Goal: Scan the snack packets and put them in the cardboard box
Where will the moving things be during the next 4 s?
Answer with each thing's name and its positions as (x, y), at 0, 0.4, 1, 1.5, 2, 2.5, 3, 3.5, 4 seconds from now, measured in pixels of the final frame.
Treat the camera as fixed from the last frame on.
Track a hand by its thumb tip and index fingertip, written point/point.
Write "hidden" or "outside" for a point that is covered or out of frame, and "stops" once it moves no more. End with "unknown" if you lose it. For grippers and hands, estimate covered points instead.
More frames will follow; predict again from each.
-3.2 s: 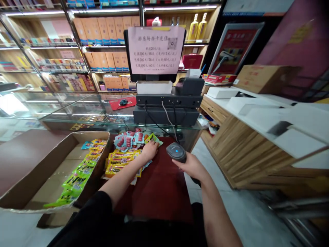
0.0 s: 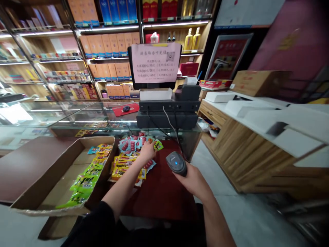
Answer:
gray handheld barcode scanner: (176, 163) (183, 166) (177, 171) (171, 175) (169, 174) (138, 174) (127, 174) (141, 170) (176, 171)
green snack packet: (158, 145) (159, 145) (154, 158) (156, 157) (151, 158) (91, 162) (95, 169) hidden hidden
left hand: (157, 149)/(156, 144) (159, 150)/(157, 143) (155, 161)/(155, 155) (154, 158)/(153, 157) (148, 158)/(147, 159) (88, 159)/(87, 161) (92, 164)/(88, 169) (110, 157)/(109, 156) (156, 160)/(155, 154)
right hand: (175, 170)/(175, 164) (183, 173)/(181, 167) (177, 180)/(176, 173) (168, 182)/(166, 174) (165, 182)/(164, 174) (134, 184)/(135, 173) (123, 183)/(126, 172) (138, 179)/(138, 171) (174, 178)/(173, 169)

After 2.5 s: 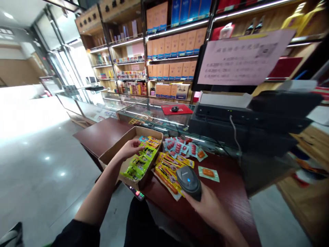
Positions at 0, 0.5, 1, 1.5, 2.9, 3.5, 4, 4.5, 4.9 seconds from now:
gray handheld barcode scanner: (189, 182) (177, 176) (193, 180) (244, 205) (249, 211) (197, 183) (172, 173) (192, 177) (230, 197)
green snack packet: (148, 151) (145, 157) hidden hidden hidden hidden hidden hidden hidden
green snack packet: (208, 174) (208, 174) (208, 174) (205, 173) (213, 173) (157, 149) (146, 157) hidden hidden
left hand: (148, 148)/(144, 148) (144, 152)/(140, 154) (163, 152)/(160, 151) (207, 176)/(206, 168) (224, 177)/(216, 174) (158, 149)/(157, 150) (141, 153)/(140, 154) (168, 152)/(166, 150) (205, 161)/(202, 155)
right hand: (184, 190)/(184, 179) (172, 183)/(174, 173) (190, 188)/(188, 178) (240, 213)/(237, 200) (244, 218)/(241, 210) (194, 190)/(193, 185) (168, 180)/(169, 173) (189, 185)/(188, 178) (228, 207)/(225, 196)

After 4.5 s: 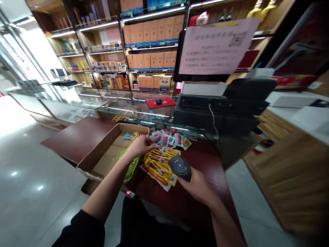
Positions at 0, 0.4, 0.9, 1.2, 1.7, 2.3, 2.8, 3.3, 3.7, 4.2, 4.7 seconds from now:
gray handheld barcode scanner: (180, 167) (214, 179) (230, 186) (219, 182) (210, 181) (211, 179) (208, 180) (170, 169) (160, 169) (171, 168) (214, 182)
green snack packet: (186, 143) (186, 143) (189, 151) (188, 163) (188, 153) (188, 157) (183, 155) (121, 161) (123, 171) hidden hidden
left hand: (156, 147)/(153, 145) (190, 149)/(187, 144) (195, 156)/(189, 147) (190, 175)/(191, 158) (184, 154)/(186, 158) (189, 158)/(184, 156) (183, 155)/(178, 154) (117, 162)/(113, 162) (118, 168)/(117, 169) (138, 161)/(137, 160) (181, 165)/(181, 152)
right hand: (178, 175)/(177, 169) (212, 188)/(209, 179) (228, 194)/(224, 184) (218, 191)/(215, 181) (210, 190)/(207, 179) (208, 188)/(204, 176) (206, 188)/(202, 178) (168, 179)/(166, 171) (156, 177)/(157, 165) (169, 178)/(168, 170) (213, 190)/(209, 180)

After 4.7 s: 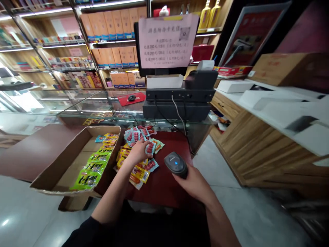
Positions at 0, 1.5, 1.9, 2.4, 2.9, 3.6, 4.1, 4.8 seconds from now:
gray handheld barcode scanner: (176, 165) (178, 165) (176, 165) (148, 158) (136, 158) (166, 150) (179, 162) (173, 158)
blue snack packet: (150, 148) (156, 148) (153, 148) (91, 136) (98, 142) stops
left hand: (152, 156)/(152, 144) (155, 149)/(151, 149) (151, 148)/(147, 148) (89, 136)/(89, 136) (98, 142)/(91, 142) (120, 135)/(120, 134) (155, 151)/(159, 143) (153, 145)/(150, 144)
right hand: (175, 173)/(173, 164) (175, 173)/(173, 168) (173, 173)/(172, 168) (144, 166)/(145, 162) (132, 166)/(134, 160) (161, 159)/(164, 159) (178, 170)/(177, 165) (171, 167)/(170, 162)

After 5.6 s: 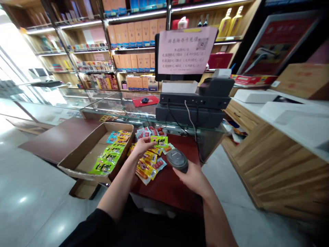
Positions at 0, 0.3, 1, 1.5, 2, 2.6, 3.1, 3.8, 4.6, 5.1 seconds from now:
gray handheld barcode scanner: (177, 160) (161, 157) (144, 155) (170, 157) (192, 164) (191, 163) (190, 164) (165, 156) (157, 152) (182, 159)
green snack packet: (159, 141) (130, 135) (112, 149) hidden hidden hidden hidden hidden hidden hidden
green snack packet: (168, 148) (168, 148) (168, 148) (168, 148) (169, 147) (172, 147) (173, 147) (122, 143) hidden hidden
left hand: (159, 142)/(156, 141) (128, 136)/(129, 134) (107, 149)/(105, 150) (147, 146)/(146, 145) (170, 155)/(168, 145) (171, 145)/(170, 145) (174, 146)/(171, 145) (117, 140)/(119, 141) (116, 146)/(116, 145) (160, 149)/(161, 143)
right hand: (175, 166)/(175, 162) (158, 164)/(159, 159) (141, 163)/(143, 155) (168, 164)/(168, 158) (190, 170)/(189, 164) (189, 171)/(187, 164) (188, 170)/(186, 166) (164, 164)/(164, 158) (155, 159)/(156, 154) (182, 165)/(183, 161)

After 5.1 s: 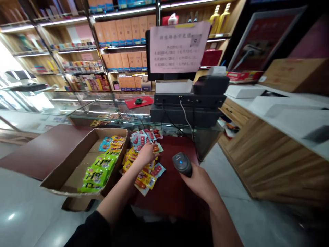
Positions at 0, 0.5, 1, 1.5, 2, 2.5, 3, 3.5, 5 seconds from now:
gray handheld barcode scanner: (182, 164) (191, 170) (190, 172) (190, 173) (186, 171) (149, 164) (142, 163) (168, 165) (190, 178)
green snack packet: (157, 148) (160, 150) (165, 150) (168, 151) (162, 151) (101, 158) (103, 159) hidden hidden
blue snack packet: (158, 170) (158, 170) (158, 170) (158, 170) (158, 170) (158, 170) (158, 170) (158, 170) (169, 158)
left hand: (158, 154)/(158, 147) (158, 154)/(160, 147) (166, 149)/(165, 149) (168, 152)/(165, 150) (161, 151)/(158, 149) (96, 158)/(99, 157) (94, 155)/(96, 151) (143, 156)/(143, 151) (171, 158)/(164, 155)
right hand: (182, 171)/(182, 166) (192, 177)/(192, 174) (191, 180)/(188, 173) (188, 181)/(185, 173) (185, 179)/(182, 170) (147, 173)/(147, 167) (141, 172)/(141, 167) (168, 173)/(166, 167) (190, 188)/(188, 179)

